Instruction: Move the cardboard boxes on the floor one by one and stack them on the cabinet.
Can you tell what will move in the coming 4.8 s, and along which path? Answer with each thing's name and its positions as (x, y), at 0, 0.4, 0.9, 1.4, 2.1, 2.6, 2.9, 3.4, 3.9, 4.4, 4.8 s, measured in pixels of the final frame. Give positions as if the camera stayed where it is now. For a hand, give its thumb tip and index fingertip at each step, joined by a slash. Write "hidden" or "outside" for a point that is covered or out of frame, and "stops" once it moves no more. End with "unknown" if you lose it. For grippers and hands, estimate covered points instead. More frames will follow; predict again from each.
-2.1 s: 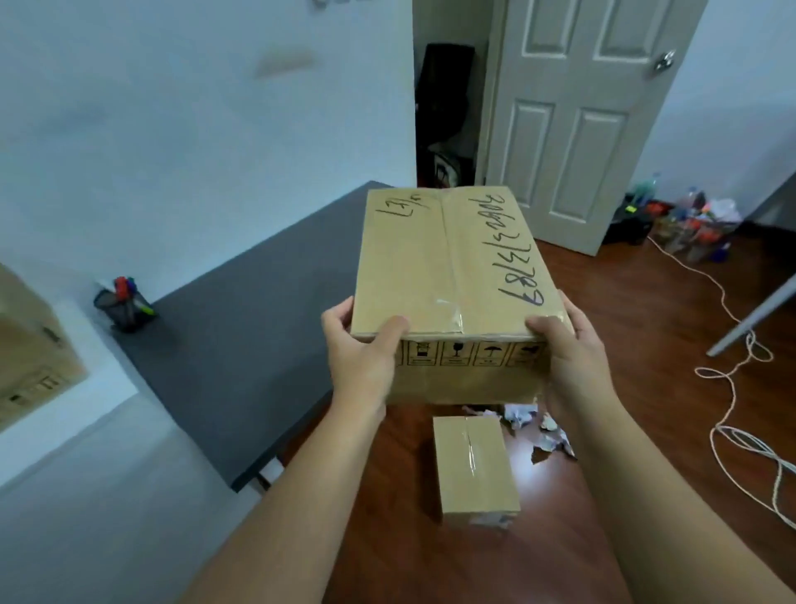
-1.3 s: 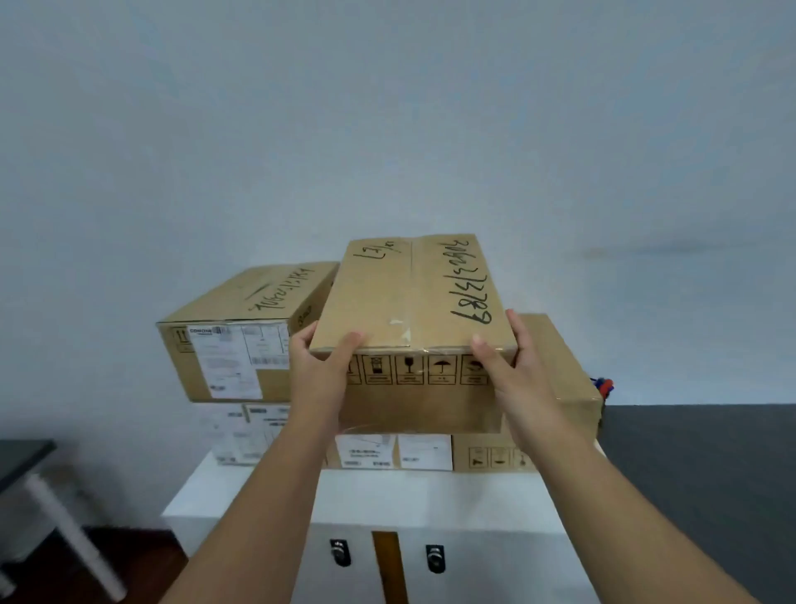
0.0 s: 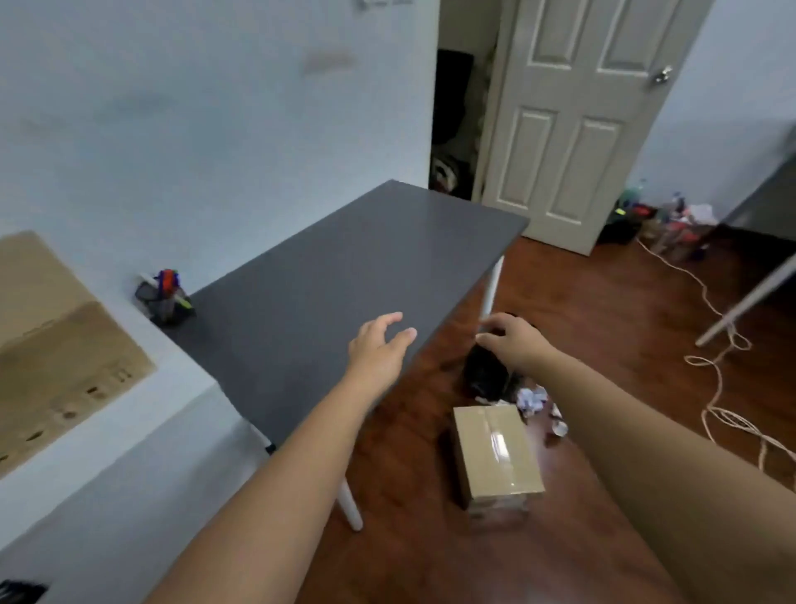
cardboard box with small barcode label: (496, 456) (496, 456) (496, 456) (501, 449) (568, 385) (604, 204) (441, 153) outside outside outside hidden
left hand: (411, 331)/(402, 317) (515, 403)/(501, 397) (500, 460)/(488, 450) (492, 485)/(477, 485) (536, 371)/(515, 372) (570, 211)/(534, 191) (403, 169)/(350, 146) outside outside (327, 287)/(319, 260) (546, 332)/(537, 326)
right hand: (474, 336)/(479, 324) (619, 431)/(620, 440) (569, 456)/(572, 460) (541, 485)/(549, 489) (606, 381)/(620, 383) (669, 225)/(686, 220) (517, 164)/(529, 153) (76, 182)/(95, 166) (71, 290)/(61, 249) (378, 275)/(389, 253) (655, 347)/(680, 328)

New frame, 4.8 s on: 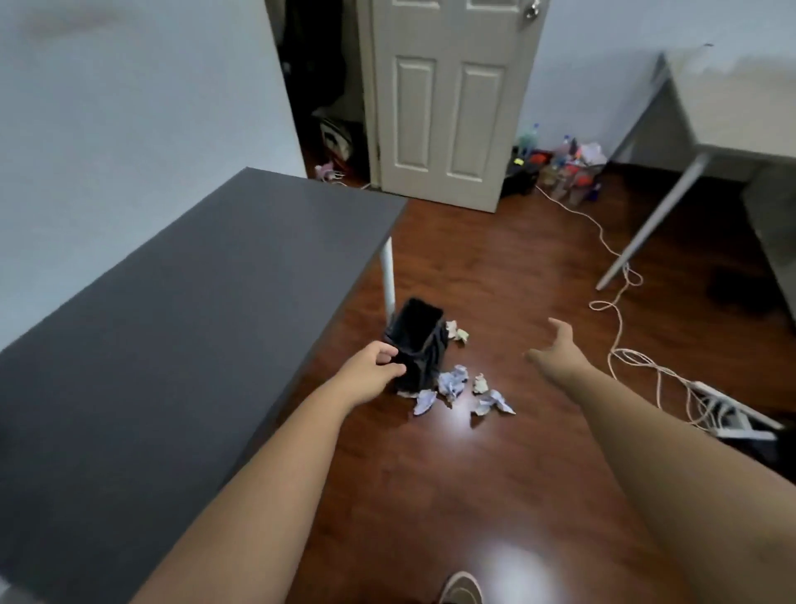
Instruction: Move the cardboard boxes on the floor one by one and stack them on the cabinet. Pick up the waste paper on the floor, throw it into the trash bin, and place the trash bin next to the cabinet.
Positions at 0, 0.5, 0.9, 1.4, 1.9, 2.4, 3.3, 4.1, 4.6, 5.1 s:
small crumpled white paper: (423, 401) (423, 401) (423, 401) (423, 401) (438, 406) (458, 391) (458, 331) (425, 342) (415, 356) (414, 353)
large crumpled white paper: (453, 382) (453, 382) (453, 382) (453, 382) (453, 382) (465, 373) (455, 314) (408, 329) (417, 333) (419, 328)
twisted white paper with red marks: (493, 402) (493, 402) (493, 402) (493, 402) (492, 422) (494, 390) (485, 318) (426, 319) stops
small crumpled yellow paper: (480, 384) (480, 384) (480, 384) (480, 384) (480, 384) (480, 384) (489, 304) hidden hidden (434, 322)
left hand: (404, 369)/(398, 357) (463, 385)/(450, 374) (460, 374)/(452, 367) (446, 412)/(441, 396) (438, 413)/(435, 385) (465, 389)/(454, 387) (460, 328)/(457, 320) (430, 336)/(426, 332) (400, 340)/(385, 325) (397, 339)/(391, 321)
right hand: (527, 356)/(552, 325) (559, 392)/(564, 354) (511, 365)/(519, 346) (489, 401)/(496, 392) (494, 412)/(494, 382) (490, 391)/(495, 391) (486, 310)/(490, 299) (437, 301)/(434, 303) (439, 302)/(434, 299) (458, 343)/(448, 334)

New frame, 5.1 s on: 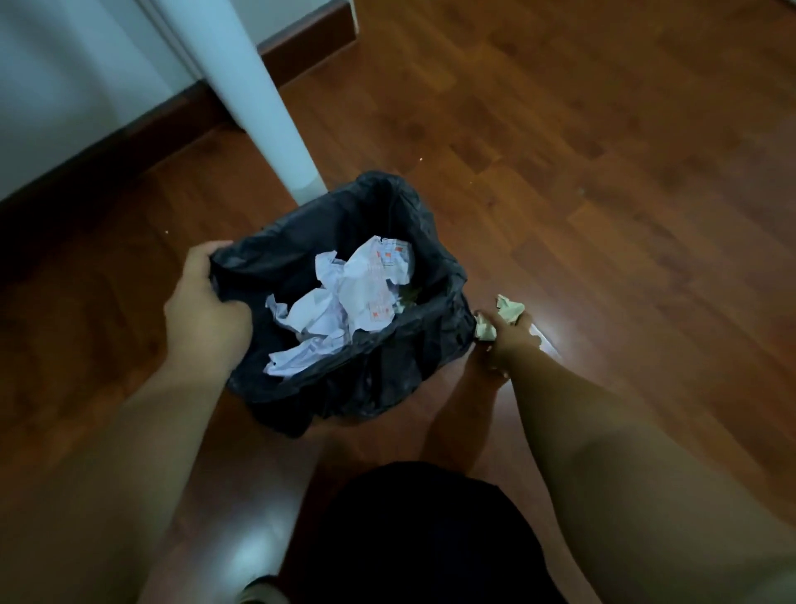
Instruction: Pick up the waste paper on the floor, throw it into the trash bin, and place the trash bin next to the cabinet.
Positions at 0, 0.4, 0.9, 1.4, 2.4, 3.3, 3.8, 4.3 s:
trash bin with black liner: (342, 305) (351, 307) (343, 322) (332, 338) hidden (618, 184) (591, 179) (571, 176)
small crumpled white paper: (298, 356) (305, 357) (297, 353) (267, 388) hidden (550, 161) (530, 163) (515, 164)
large crumpled white paper: (316, 309) (317, 309) (300, 325) (293, 358) hidden (577, 166) (559, 166) (545, 167)
twisted white paper with red marks: (374, 281) (375, 283) (370, 307) (364, 335) hidden (657, 186) (626, 186) (602, 186)
large crumpled yellow paper: (502, 316) (504, 282) (287, 255) (301, 291) hidden (741, 52) (686, 81) (648, 100)
tiny yellow paper scrap: hidden hidden hidden hidden (420, 260) (420, 260) (420, 260) (382, 220)
left hand: (224, 306)/(233, 241) (229, 308)/(238, 251) (235, 296)/(235, 242) (233, 356)/(249, 330) unknown
right hand: (485, 352)/(481, 312) (501, 296)/(499, 285) (321, 304)/(289, 267) (412, 280)/(422, 300) unknown

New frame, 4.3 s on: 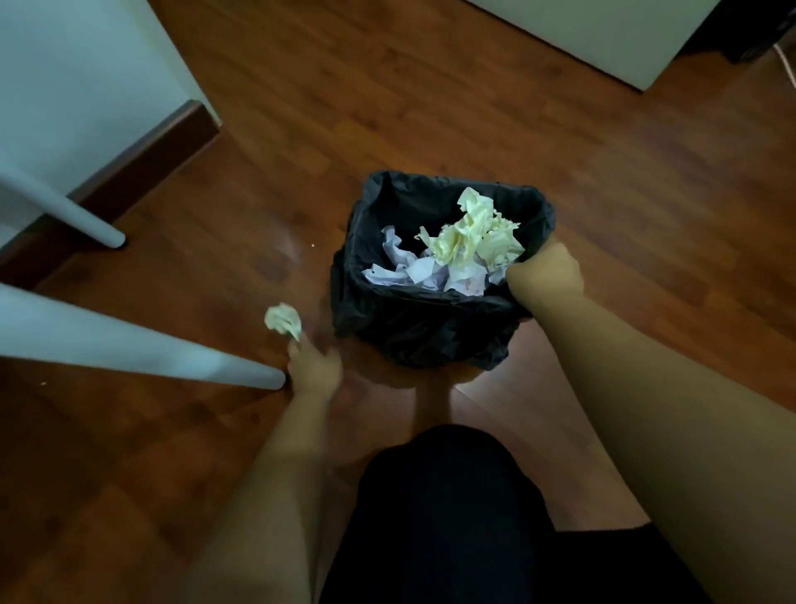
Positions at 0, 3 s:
trash bin with black liner: (440, 268) outside
twisted white paper with red marks: (466, 278) outside
large crumpled yellow paper: (474, 233) outside
right hand: (510, 274)/(522, 265) outside

